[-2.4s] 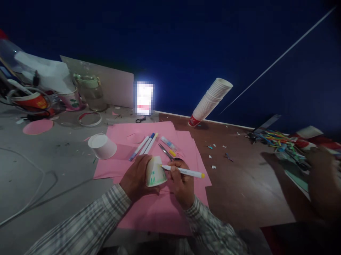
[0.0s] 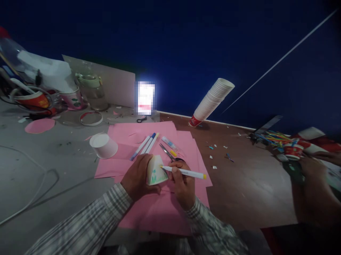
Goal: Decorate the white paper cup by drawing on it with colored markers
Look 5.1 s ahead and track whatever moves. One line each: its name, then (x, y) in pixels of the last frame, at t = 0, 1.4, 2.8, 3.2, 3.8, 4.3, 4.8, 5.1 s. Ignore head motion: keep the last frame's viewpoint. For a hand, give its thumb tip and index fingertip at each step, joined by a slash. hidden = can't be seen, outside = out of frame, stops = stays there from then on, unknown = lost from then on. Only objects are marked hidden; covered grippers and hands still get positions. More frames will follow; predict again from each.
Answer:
white marker with yellow tip: (183, 171) (183, 175) (184, 173) (183, 172) (183, 173) (183, 173) (183, 174) (195, 170)
right hand: (173, 165)/(168, 168) (171, 170)/(166, 171) (173, 167)/(169, 171) (172, 166)/(168, 169) (172, 167)/(167, 170) (172, 166)/(167, 170) (172, 167)/(167, 171) (186, 160)/(178, 157)

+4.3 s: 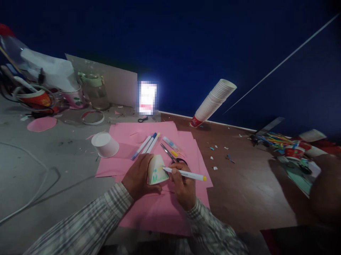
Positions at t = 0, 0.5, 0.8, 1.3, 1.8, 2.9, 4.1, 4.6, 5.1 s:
white marker with yellow tip: (184, 174) (185, 174) (196, 171) (188, 180) (183, 179) hidden (189, 171) (185, 167) (183, 167)
left hand: (165, 193)/(156, 155) (164, 192)/(157, 156) (165, 189)/(155, 155) (164, 187)/(152, 153) (165, 189)/(153, 152) (161, 187)/(147, 151) (165, 180)/(152, 148) stops
right hand: (173, 166)/(168, 170) (173, 167)/(168, 171) (187, 160)/(179, 157) (182, 173)/(170, 166) (175, 171)/(167, 173) unknown

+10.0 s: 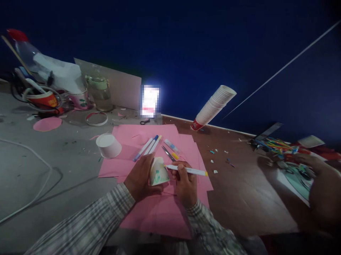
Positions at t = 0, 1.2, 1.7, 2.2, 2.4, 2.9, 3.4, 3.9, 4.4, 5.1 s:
right hand: (180, 162)/(173, 166) (176, 161)/(169, 165) (186, 160)/(175, 162) (192, 162)/(179, 159) (188, 162)/(177, 163) (177, 167)/(168, 169) (174, 168)/(166, 169) (176, 166)/(169, 169) (172, 166)/(165, 168) (177, 163)/(172, 168)

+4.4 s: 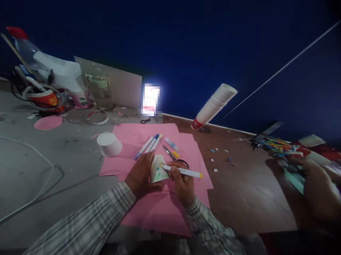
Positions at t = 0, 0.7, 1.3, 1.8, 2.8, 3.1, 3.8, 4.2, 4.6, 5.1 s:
white marker with yellow tip: (182, 171) (187, 169) (185, 171) (186, 169) (183, 173) (182, 172) (187, 172) (191, 172) (184, 176) (179, 180)
left hand: (163, 186)/(157, 151) (165, 186)/(156, 150) (163, 185)/(156, 150) (166, 186)/(156, 151) (163, 186)/(156, 151) (164, 187)/(156, 150) (164, 186)/(156, 151) (166, 185)/(153, 149) (160, 176)/(146, 149) (163, 180)/(148, 147)
right hand: (172, 165)/(166, 166) (178, 162)/(172, 167) (176, 164)/(169, 168) (177, 162)/(171, 165) (175, 165)/(168, 167) (173, 165)/(166, 167) (178, 164)/(172, 167) (181, 160)/(177, 156) (171, 173)/(171, 159) (168, 174)/(169, 160)

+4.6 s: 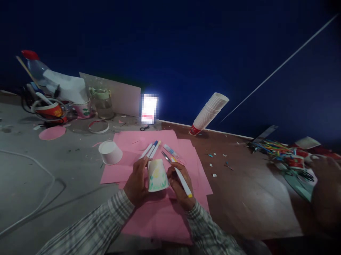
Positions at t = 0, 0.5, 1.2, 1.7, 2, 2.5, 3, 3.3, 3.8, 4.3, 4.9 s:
white paper cup with drawings: (157, 175) (157, 174) (159, 174) (158, 174) (158, 173) (159, 172) (159, 169) (154, 164) (157, 166) (160, 168) (159, 169)
white marker with yellow tip: (183, 182) (178, 186) (173, 185) (171, 185) (172, 183) (174, 181) (180, 179) (190, 175) (180, 166) (179, 163) (195, 168)
yellow marker cap: (173, 159) (173, 159) (173, 159) (173, 159) (173, 159) (173, 159) (173, 159) (173, 159) (173, 159) (175, 162) (184, 160)
left hand: (160, 182)/(146, 156) (163, 187)/(148, 154) (164, 189)/(151, 156) (165, 187)/(151, 155) (165, 187)/(150, 154) (164, 190)/(149, 155) (164, 184)/(148, 151) (159, 176)/(143, 148) (161, 180)/(147, 150) (162, 186)/(149, 151) (158, 179)/(149, 154)
right hand: (170, 179)/(170, 165) (168, 180)/(167, 166) (169, 180)/(166, 170) (168, 180)/(165, 170) (167, 180)/(165, 169) (169, 178)/(168, 166) (173, 173)/(175, 162) (183, 165)/(185, 159) (176, 162)/(174, 156) (177, 162)/(174, 156) (186, 160)/(189, 159)

